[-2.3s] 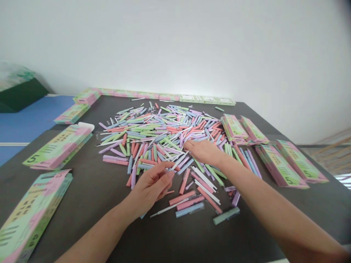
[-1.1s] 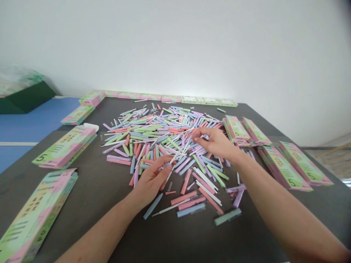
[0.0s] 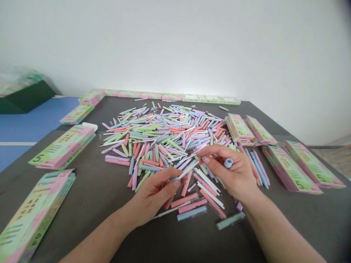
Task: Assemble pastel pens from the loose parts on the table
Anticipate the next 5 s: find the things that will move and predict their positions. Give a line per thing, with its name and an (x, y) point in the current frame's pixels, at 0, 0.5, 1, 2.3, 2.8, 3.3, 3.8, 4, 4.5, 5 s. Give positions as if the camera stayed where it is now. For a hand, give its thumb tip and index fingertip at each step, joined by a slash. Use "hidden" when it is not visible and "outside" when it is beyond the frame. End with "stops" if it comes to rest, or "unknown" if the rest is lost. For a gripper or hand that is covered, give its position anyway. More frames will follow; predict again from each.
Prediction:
blue pen barrel with white refill: (171, 180) (174, 182) (174, 182) (174, 186) (172, 184) (172, 184) (173, 187) stops
blue tapered pen front section: (229, 163) (234, 167) (237, 168) (222, 174) (210, 163) (220, 167) (216, 169) (213, 173) (202, 178) (200, 178)
left hand: (180, 182)/(185, 184) (183, 184)/(186, 189) (183, 185)/(186, 191) (184, 189)/(190, 187) (181, 186)/(186, 184) (180, 186)/(186, 183) (182, 188)/(188, 188) (181, 189)/(189, 187) (181, 192)/(186, 184) (180, 191)/(185, 182)
right hand: (202, 158)/(197, 157) (206, 163)/(203, 162) (207, 165)/(204, 164) (199, 178)/(195, 172) (209, 165)/(202, 172) (207, 173)/(211, 168) (208, 176)/(205, 172) (212, 179)/(204, 175) (197, 186)/(192, 182) (193, 183)/(191, 182)

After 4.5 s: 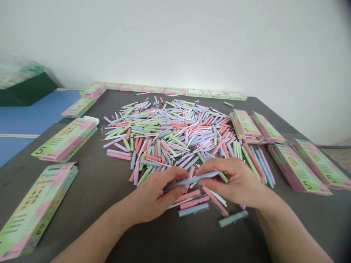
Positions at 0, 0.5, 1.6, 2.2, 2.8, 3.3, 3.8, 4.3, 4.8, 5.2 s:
blue pen barrel with white refill: (177, 184) (176, 183) (176, 180) (175, 178) (177, 165) stops
blue tapered pen front section: (206, 175) (203, 175) (197, 175) (199, 172) (195, 163) (197, 161) (197, 162) (193, 165) (197, 161) (197, 163)
left hand: (184, 188)/(189, 181) (183, 187)/(188, 179) (181, 184)/(185, 179) (180, 183)/(185, 176) (171, 163)/(174, 168) (169, 164)/(172, 162) (169, 165)/(173, 164) (169, 167)/(174, 166) (170, 159)/(170, 170) (168, 162)/(171, 164)
right hand: (200, 182)/(195, 179) (196, 179)/(194, 179) (199, 171)/(203, 183) (198, 173)/(198, 177) (201, 161)/(202, 170) (198, 163)/(197, 166) (195, 164)/(192, 164) (195, 163)/(195, 172) (196, 164)/(192, 160) (196, 166)/(192, 164)

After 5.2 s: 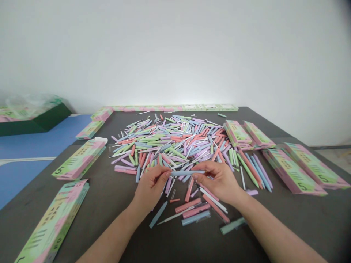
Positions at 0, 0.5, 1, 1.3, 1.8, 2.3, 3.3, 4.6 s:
blue pen barrel with white refill: (177, 173) (177, 173) (196, 142) (241, 150) (247, 158) hidden hidden hidden
blue tapered pen front section: (195, 172) (194, 174) (209, 152) hidden hidden hidden hidden hidden
blue pen barrel with clear clip: hidden hidden hidden hidden hidden hidden (209, 165) (178, 171)
left hand: (169, 173)/(172, 175) (169, 173)/(172, 173) (167, 171)/(164, 159) (168, 174)/(166, 162) (169, 176)/(168, 171) (168, 177)/(168, 173) unknown
right hand: (194, 175)/(190, 173) (192, 178)/(188, 176) (211, 156)/(213, 161) (244, 155)/(247, 160) (248, 164)/(260, 171) (251, 164)/(261, 170) (217, 170)/(216, 172) (208, 166)/(204, 166)

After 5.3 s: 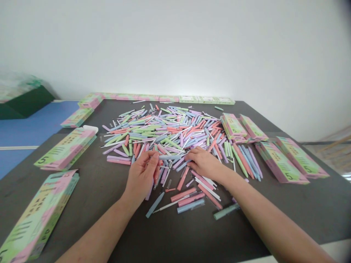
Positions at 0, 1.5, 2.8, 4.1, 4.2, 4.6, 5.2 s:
blue pen barrel with clear clip: (169, 156) (167, 155) (177, 166) (170, 160) stops
left hand: (161, 154)/(161, 159) (156, 153)/(159, 158) (167, 158)/(170, 162) (162, 155)/(165, 158) stops
right hand: (188, 163)/(186, 163) (186, 155)/(182, 159) (174, 166)/(171, 163) (202, 160)/(192, 150) (209, 153)/(200, 147) (209, 145)/(205, 146) (218, 143)/(212, 142)

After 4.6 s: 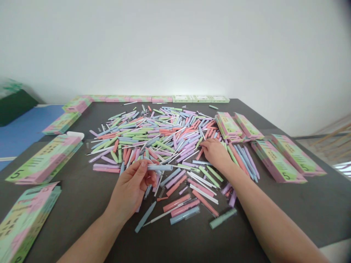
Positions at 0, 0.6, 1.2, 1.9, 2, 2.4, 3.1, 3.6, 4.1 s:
blue pen barrel with clear clip: (160, 167) (161, 168) (160, 168) (159, 168) (159, 168) (159, 169) (157, 171) (156, 179) (165, 192)
small blue pen clicker: hidden hidden hidden hidden hidden hidden (209, 146) (173, 160) hidden
left hand: (151, 163)/(154, 165) (151, 164)/(154, 166) (151, 163)/(153, 166) (151, 163)/(154, 166) (150, 163)/(154, 166) (149, 163)/(153, 166) (150, 162)/(154, 168) (151, 164)/(155, 173) (160, 172)/(162, 172)
right hand: (204, 146)/(200, 147) (213, 144)/(207, 143) (204, 145)/(202, 148) (208, 144)/(202, 145) (210, 140)/(203, 140) (215, 151)/(208, 153) (211, 158)/(210, 159) (172, 165)/(173, 167) (166, 172)/(163, 169)

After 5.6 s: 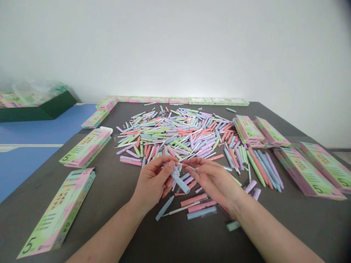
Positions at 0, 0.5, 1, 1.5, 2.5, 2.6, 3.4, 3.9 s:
blue pen barrel with clear clip: (180, 183) (181, 184) (182, 186) (184, 186) (187, 189) (187, 189) (184, 181) (173, 167)
small blue pen clicker: (196, 166) (201, 162) (192, 169) (189, 169) (189, 170) (189, 170) (189, 166) (193, 173)
left hand: (175, 163)/(178, 163) (175, 163)/(178, 163) (177, 165)/(180, 164) (178, 166)/(181, 165) (182, 170)/(184, 167) (182, 170)/(184, 168) (176, 164)/(179, 164) (163, 156)/(167, 156)
right hand: (194, 171)/(193, 163) (197, 162)/(192, 162) (197, 173)/(195, 169) (196, 176)/(193, 170) (195, 175)/(184, 163) (196, 175)/(184, 163) (195, 171)/(191, 173) (198, 175)/(196, 177)

